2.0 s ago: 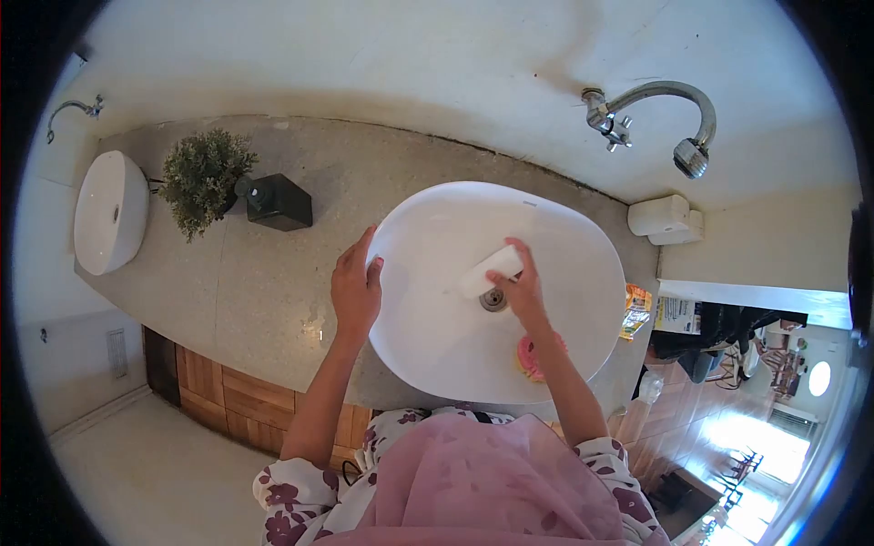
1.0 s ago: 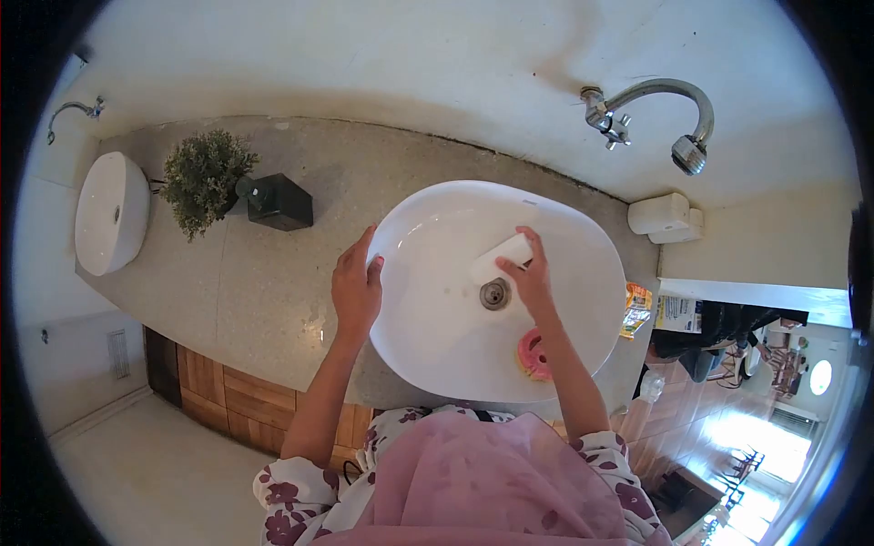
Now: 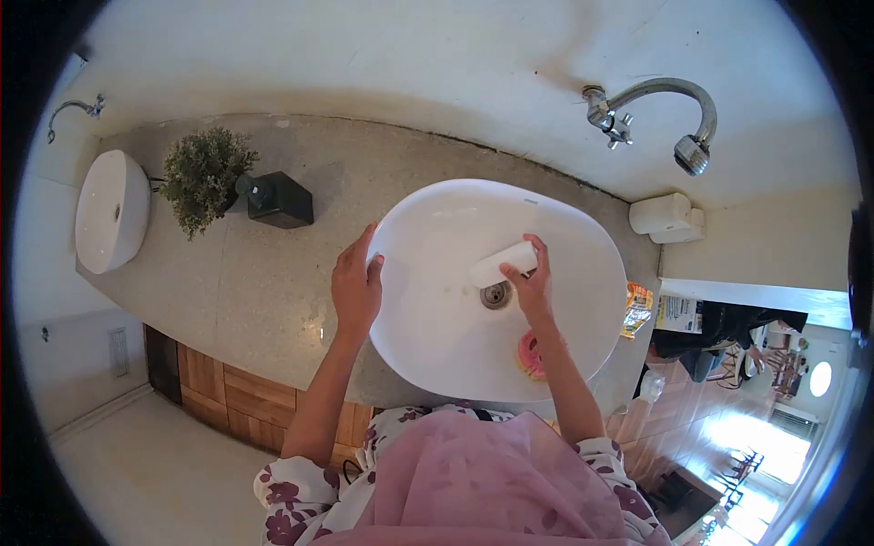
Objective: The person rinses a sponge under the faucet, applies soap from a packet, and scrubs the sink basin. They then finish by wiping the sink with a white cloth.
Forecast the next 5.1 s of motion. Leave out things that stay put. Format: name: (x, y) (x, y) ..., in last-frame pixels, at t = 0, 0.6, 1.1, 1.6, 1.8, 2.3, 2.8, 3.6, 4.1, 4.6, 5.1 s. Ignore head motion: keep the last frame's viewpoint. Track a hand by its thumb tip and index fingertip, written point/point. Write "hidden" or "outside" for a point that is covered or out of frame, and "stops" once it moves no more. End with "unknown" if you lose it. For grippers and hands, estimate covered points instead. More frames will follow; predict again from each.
white rectangular sponge: (504, 263) (506, 262) (482, 286) (502, 256) (476, 284) (503, 262) (481, 289) (484, 307) (477, 300) (483, 293) (487, 261)
right hand: (502, 265)/(526, 235) (497, 271)/(519, 239) (483, 292)/(497, 259) (497, 262)/(519, 230) (478, 287)/(495, 249) (497, 267)/(519, 236) (481, 296)/(494, 263) (479, 328)/(474, 300) (473, 316)/(483, 282) (474, 305)/(489, 270) (468, 277)/(492, 243)

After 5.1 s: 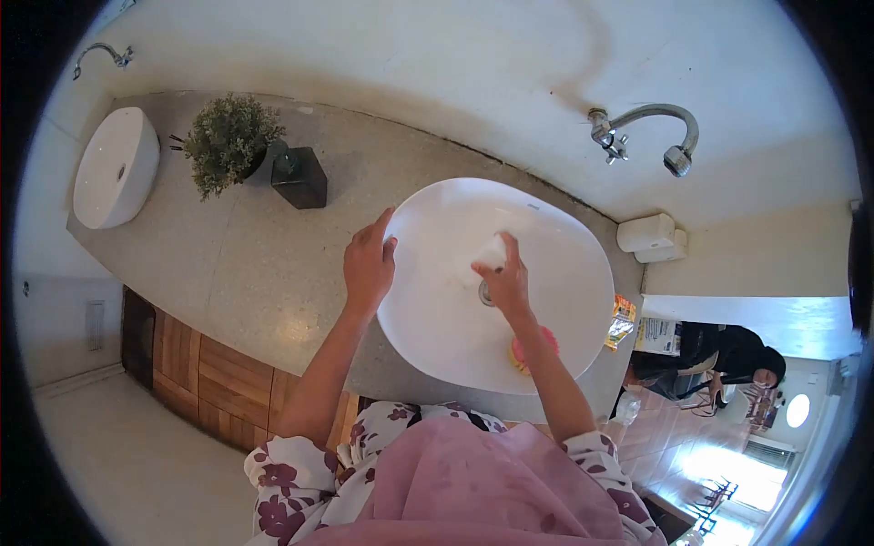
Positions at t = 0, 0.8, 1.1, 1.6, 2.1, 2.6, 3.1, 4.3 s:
white rectangular sponge: (492, 254) (491, 265) (488, 293) (484, 275) (489, 252) (493, 255) (489, 282) (489, 263)
left hand: (392, 241)/(389, 210) (393, 242)/(387, 210) (392, 242)/(388, 211) (392, 241)/(387, 210) (391, 241)/(377, 210) (391, 242)/(382, 224) stops
right hand: (473, 267)/(498, 238) (470, 271)/(497, 243) (473, 296)/(499, 270) (468, 281)/(499, 255) (469, 260)/(500, 234) (474, 264)/(502, 236) (474, 296)/(494, 262) (471, 278)/(493, 245)

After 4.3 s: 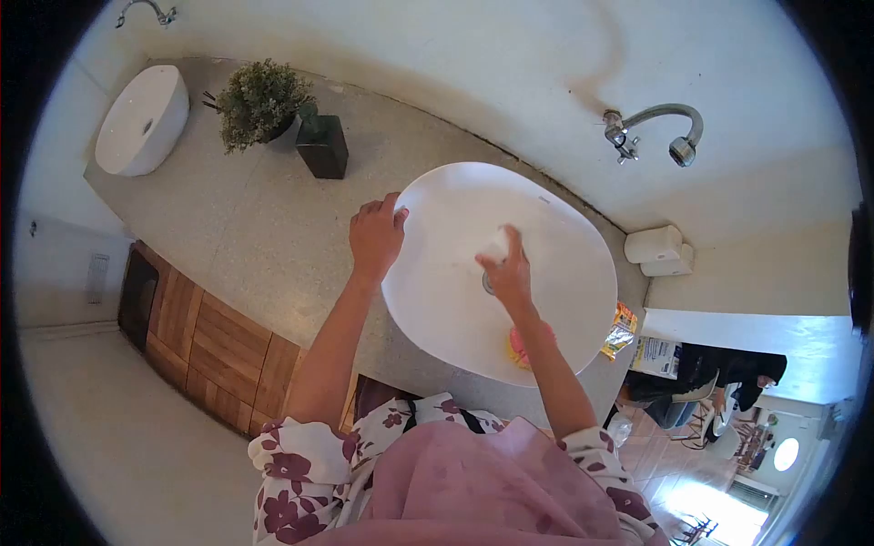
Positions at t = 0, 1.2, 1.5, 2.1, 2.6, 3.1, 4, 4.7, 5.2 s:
white rectangular sponge: (496, 247) (488, 233) (480, 226) (470, 258) (477, 243) (476, 233) (471, 258) (478, 271) (494, 254)
right hand: (477, 260)/(502, 229) (468, 254)/(493, 224) (462, 241)/(486, 206) (459, 266)/(476, 229) (467, 249)/(485, 215) (467, 238)/(489, 206) (460, 264)/(477, 225) (472, 272)/(487, 237) (484, 255)/(505, 225)

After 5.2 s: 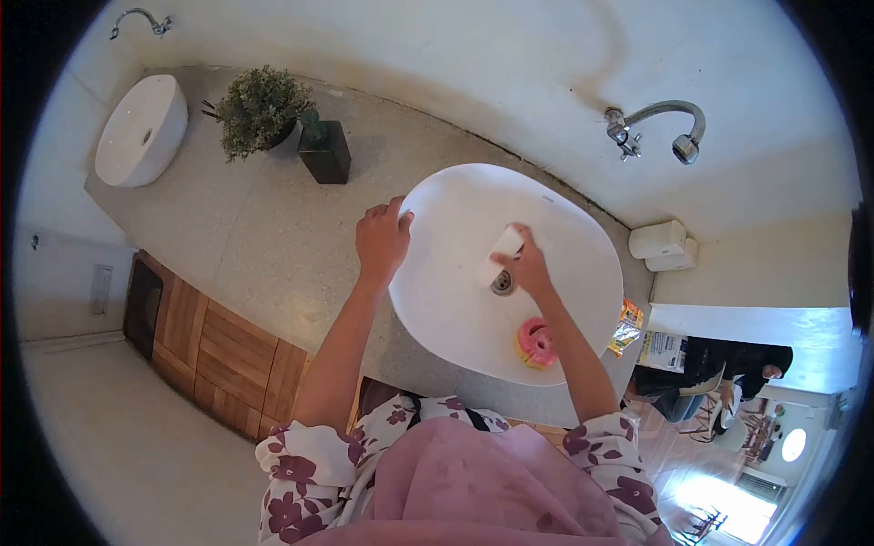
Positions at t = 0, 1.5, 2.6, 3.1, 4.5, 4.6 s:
white rectangular sponge: (500, 255) (506, 239) (500, 254) (507, 245) (498, 250) (504, 239)

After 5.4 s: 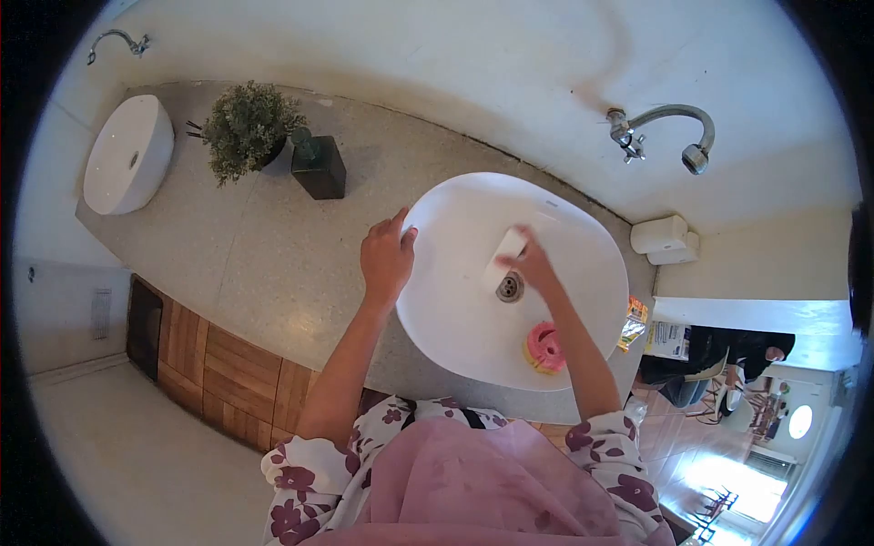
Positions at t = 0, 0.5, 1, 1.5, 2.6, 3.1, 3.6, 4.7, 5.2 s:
white rectangular sponge: (503, 259) (491, 277) (515, 244) (504, 259) (503, 261) (493, 275) (519, 241) (519, 246) (499, 269)
right hand: (495, 260)/(510, 232) (483, 283)/(494, 247) (509, 243)/(528, 217) (494, 265)/(514, 234) (500, 253)/(521, 226) (485, 281)/(498, 248) (512, 241)/(533, 218) (511, 249)/(533, 225) (496, 272)/(519, 243)

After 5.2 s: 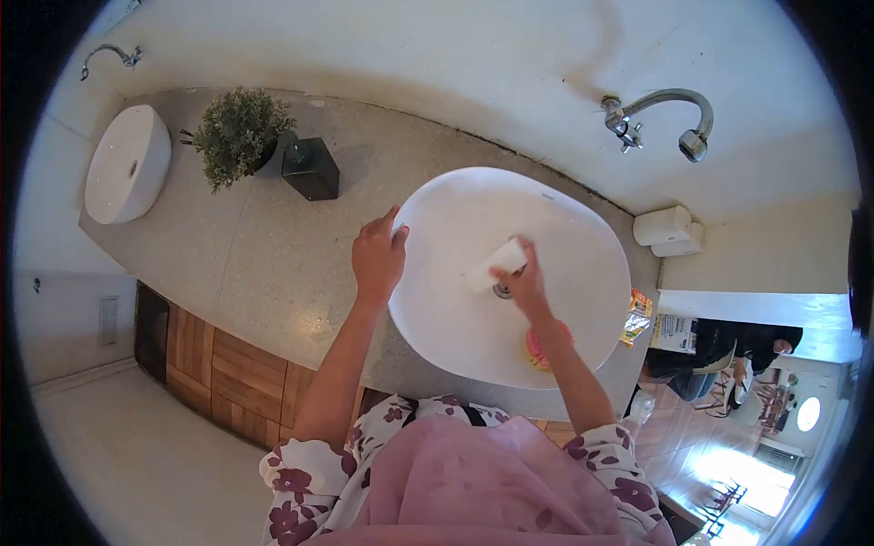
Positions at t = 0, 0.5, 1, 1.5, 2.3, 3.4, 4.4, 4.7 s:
white rectangular sponge: (496, 265) (504, 255) (519, 243) (487, 274) (498, 267) (480, 266) (486, 262) (508, 248)
right hand: (492, 268)/(515, 238) (501, 255)/(523, 231) (514, 242)/(542, 221) (486, 270)/(510, 241) (495, 271)/(516, 242) (478, 264)/(505, 238) (483, 263)/(511, 239) (501, 250)/(532, 228)

